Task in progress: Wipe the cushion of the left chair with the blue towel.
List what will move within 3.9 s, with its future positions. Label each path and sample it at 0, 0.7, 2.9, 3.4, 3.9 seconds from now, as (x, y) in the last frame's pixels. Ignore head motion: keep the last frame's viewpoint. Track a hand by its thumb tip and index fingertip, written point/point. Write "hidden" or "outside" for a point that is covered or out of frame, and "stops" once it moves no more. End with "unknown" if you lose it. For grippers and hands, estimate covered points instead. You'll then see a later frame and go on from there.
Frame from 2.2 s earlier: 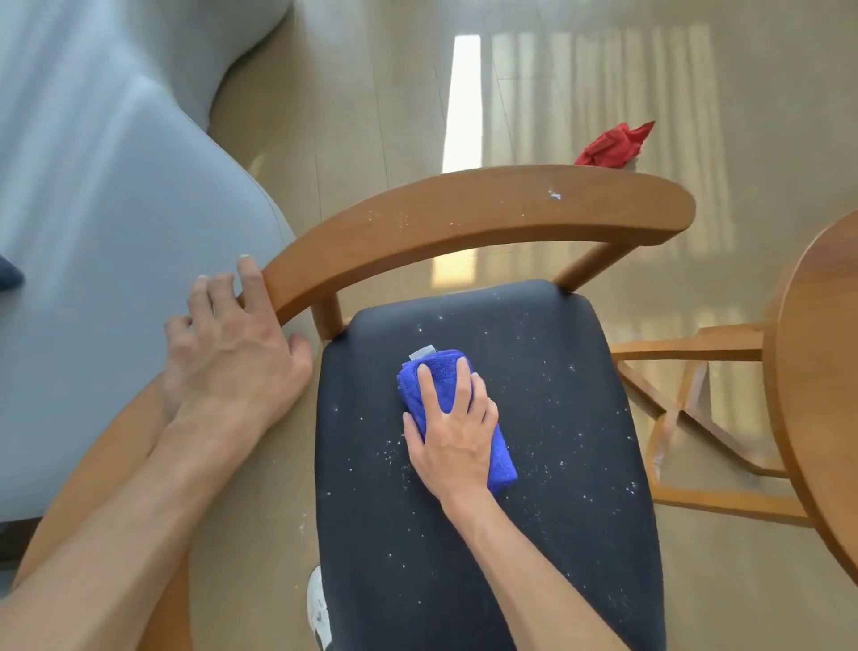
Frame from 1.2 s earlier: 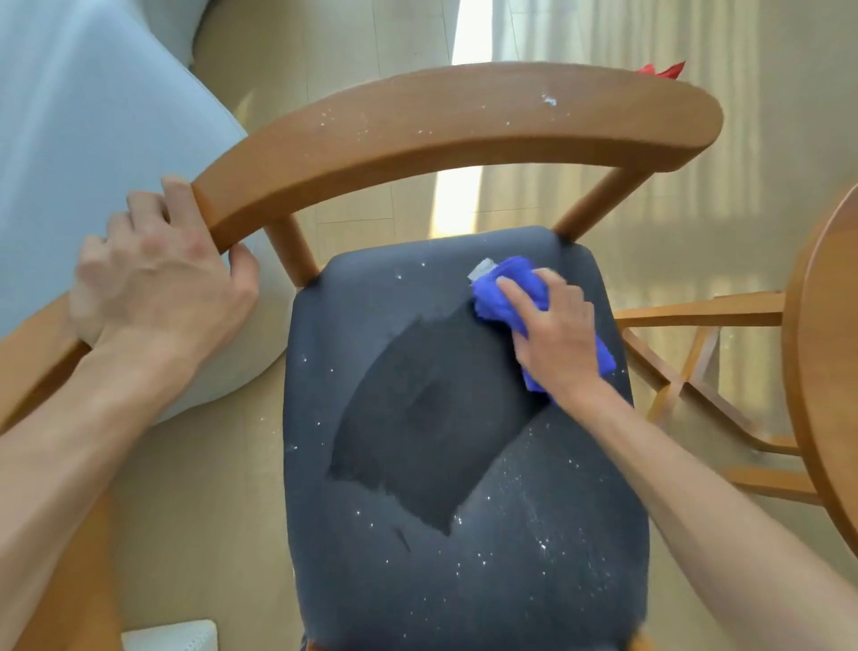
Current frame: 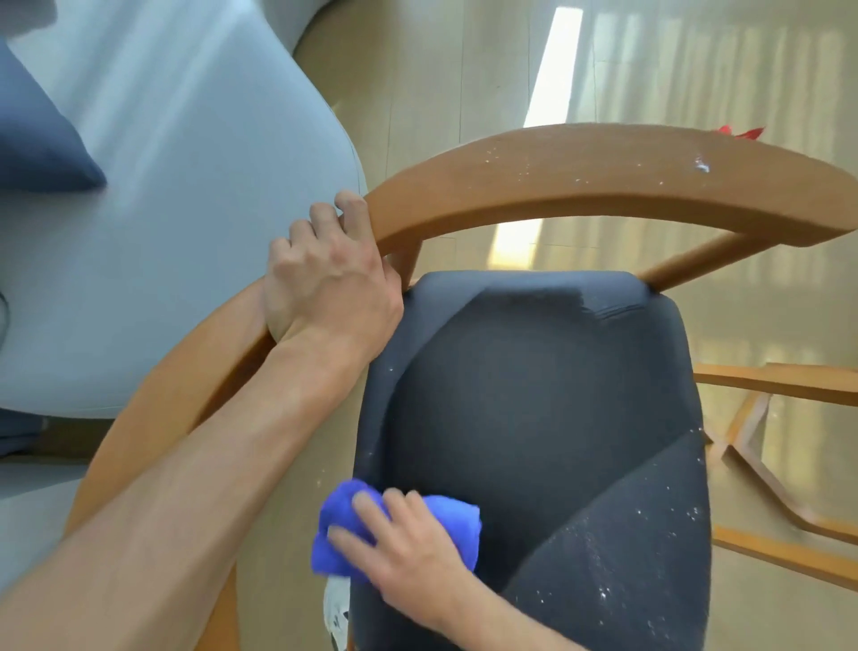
blue towel: (395, 537) (428, 602) hidden hidden hidden
right hand: (390, 526)/(356, 519) (409, 620)/(391, 609) unknown

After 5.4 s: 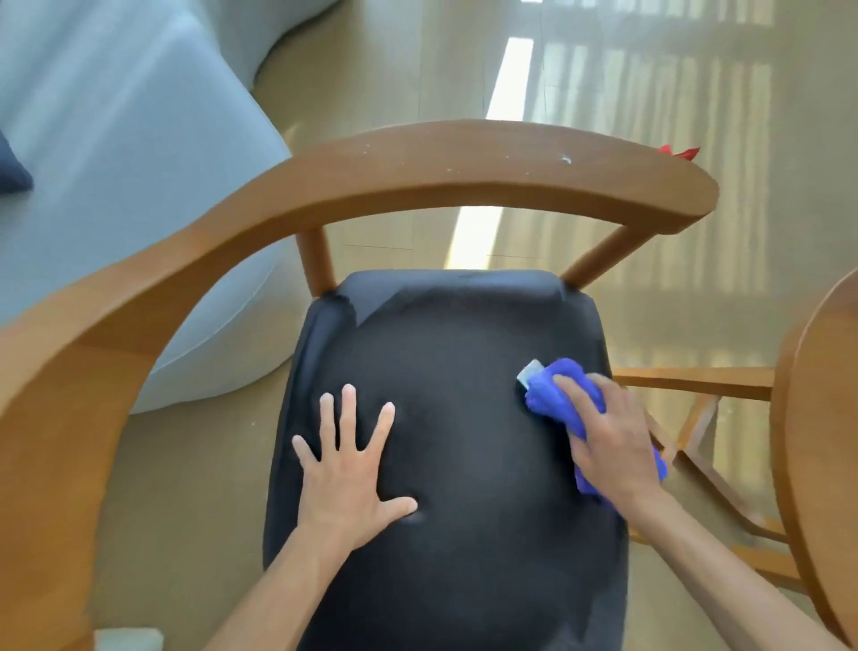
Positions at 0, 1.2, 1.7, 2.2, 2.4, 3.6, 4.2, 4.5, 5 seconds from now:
blue towel: (590, 424) (369, 621) (662, 594) (535, 649) (640, 511) (517, 398) (338, 368) (575, 355) (523, 575)
left hand: (418, 500)/(383, 402) (336, 479)/(354, 428) (399, 537)/(381, 420) (400, 539)/(382, 420) (400, 540)/(383, 422) (399, 535)/(382, 420) (397, 525)/(372, 424) (396, 530)/(374, 420) (399, 526)/(374, 417)
right hand: (589, 429)/(569, 383) outside/(322, 614) (689, 616)/(628, 604) outside (645, 529)/(626, 487) (522, 401)/(499, 360) (336, 380)/(306, 353) (577, 347)/(587, 306) (532, 562)/(497, 567)

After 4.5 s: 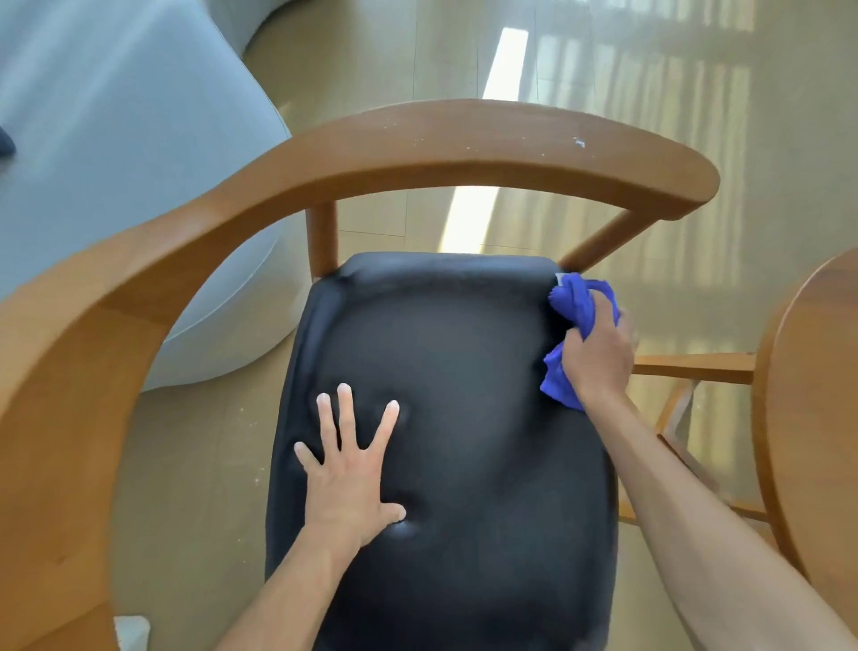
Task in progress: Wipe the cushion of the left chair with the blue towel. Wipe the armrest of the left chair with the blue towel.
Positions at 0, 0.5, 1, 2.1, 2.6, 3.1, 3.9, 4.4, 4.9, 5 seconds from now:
blue towel: (579, 338) (530, 546) (448, 592) (406, 642) (369, 410) (362, 425) (453, 285) (413, 496) hidden hidden
left hand: (404, 507)/(386, 399) (408, 502)/(386, 395) (332, 468)/(371, 398) outside/(420, 577) (365, 437)/(374, 375) (346, 457)/(357, 396) (453, 298)/(453, 257) (406, 509)/(415, 462) unknown
right hand: (581, 331)/(591, 291) (538, 534)/(505, 539) (455, 589)/(415, 585) (506, 456)/(505, 415) (493, 462)/(497, 414) (492, 461)/(495, 411) (488, 469)/(492, 415) (496, 463)/(491, 413) unknown

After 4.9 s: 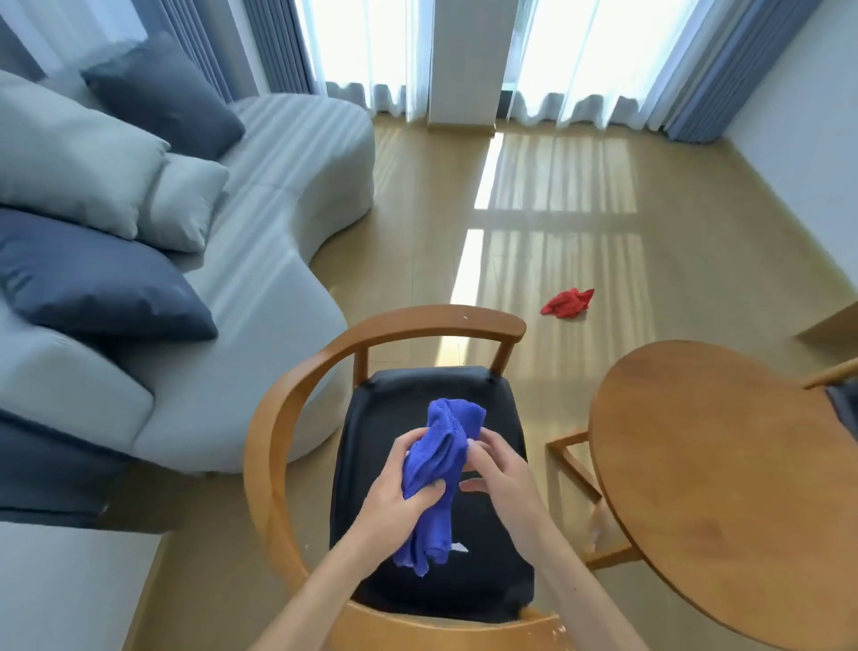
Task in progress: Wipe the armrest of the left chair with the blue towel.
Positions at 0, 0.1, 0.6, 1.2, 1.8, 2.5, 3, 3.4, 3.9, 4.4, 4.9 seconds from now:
blue towel: (437, 477) (453, 480) (474, 474) (465, 492) (456, 460) (485, 481) (448, 563) (372, 647) (293, 602) (340, 629) outside
left hand: (447, 479)/(438, 432) (461, 485)/(452, 426) (391, 437)/(416, 419) (421, 447)/(474, 433) (395, 398)/(438, 404) (422, 453)/(467, 423) (430, 526)/(441, 473) (268, 538)/(275, 518) (261, 535)/(276, 524) (303, 546)/(293, 545) (308, 558)/(302, 550)
right hand: (460, 443)/(453, 432) (473, 429)/(466, 426) (573, 425)/(562, 423) (603, 435)/(562, 424) (559, 445)/(508, 435) (544, 425)/(522, 410) (446, 574)/(467, 482) (379, 611)/(402, 555) (315, 578)/(331, 517) (319, 638)/(330, 589) outside/(575, 613)

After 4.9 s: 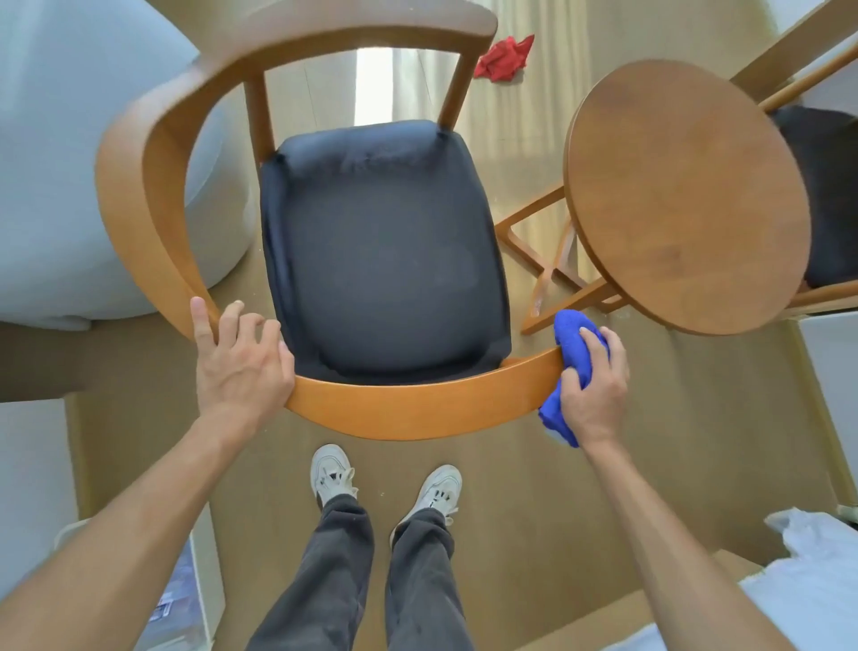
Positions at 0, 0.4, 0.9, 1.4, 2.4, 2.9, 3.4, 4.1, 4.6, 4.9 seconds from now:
blue towel: (574, 376) (423, 402) (505, 382) (555, 374) (373, 403) (305, 392) (189, 310) (294, 383) (178, 284) (169, 281)
left hand: (274, 347)/(261, 344) (316, 342)/(300, 347) (316, 342)/(304, 348) (315, 342)/(305, 344) (388, 405)/(399, 373) (332, 392)/(334, 364) (215, 323)/(232, 297) (317, 384)/(325, 363) (223, 296)/(213, 230) (170, 328)/(111, 252)
right hand: (573, 369)/(581, 334) (387, 412)/(394, 384) (475, 393)/(481, 365) (539, 371)/(541, 341) (489, 355)/(482, 359) (487, 355)/(480, 366) (485, 357)/(481, 369) (478, 355)/(483, 338) (318, 346)/(301, 298) (181, 303)/(138, 259)

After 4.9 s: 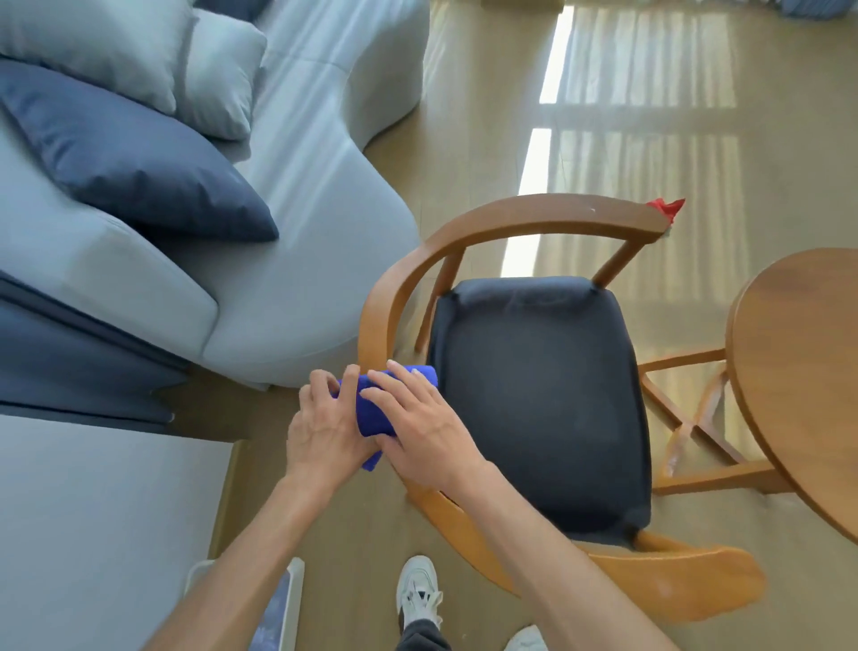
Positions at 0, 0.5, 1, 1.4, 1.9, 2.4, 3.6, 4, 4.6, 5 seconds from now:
blue towel: (386, 408) (363, 332) (389, 277) (443, 232) (642, 231) (526, 205) (620, 215) (477, 218) (652, 239) (599, 353)
left hand: (373, 443)/(354, 378) (322, 377)/(300, 346) (401, 321)/(369, 302) (436, 247)/(419, 219) (450, 238)/(421, 226) (446, 242)/(417, 231) (436, 271)/(419, 238) (434, 269)/(418, 243) (429, 271)/(416, 240) (455, 324)/(460, 287)
right hand: (394, 430)/(374, 391) (380, 342)/(367, 306) (382, 266)/(372, 251) (433, 236)/(437, 222) (653, 193)/(663, 197) (520, 207)/(520, 194) (614, 192)/(625, 192) (453, 210)/(459, 207) (664, 199)/(669, 207) (596, 330)/(597, 321)

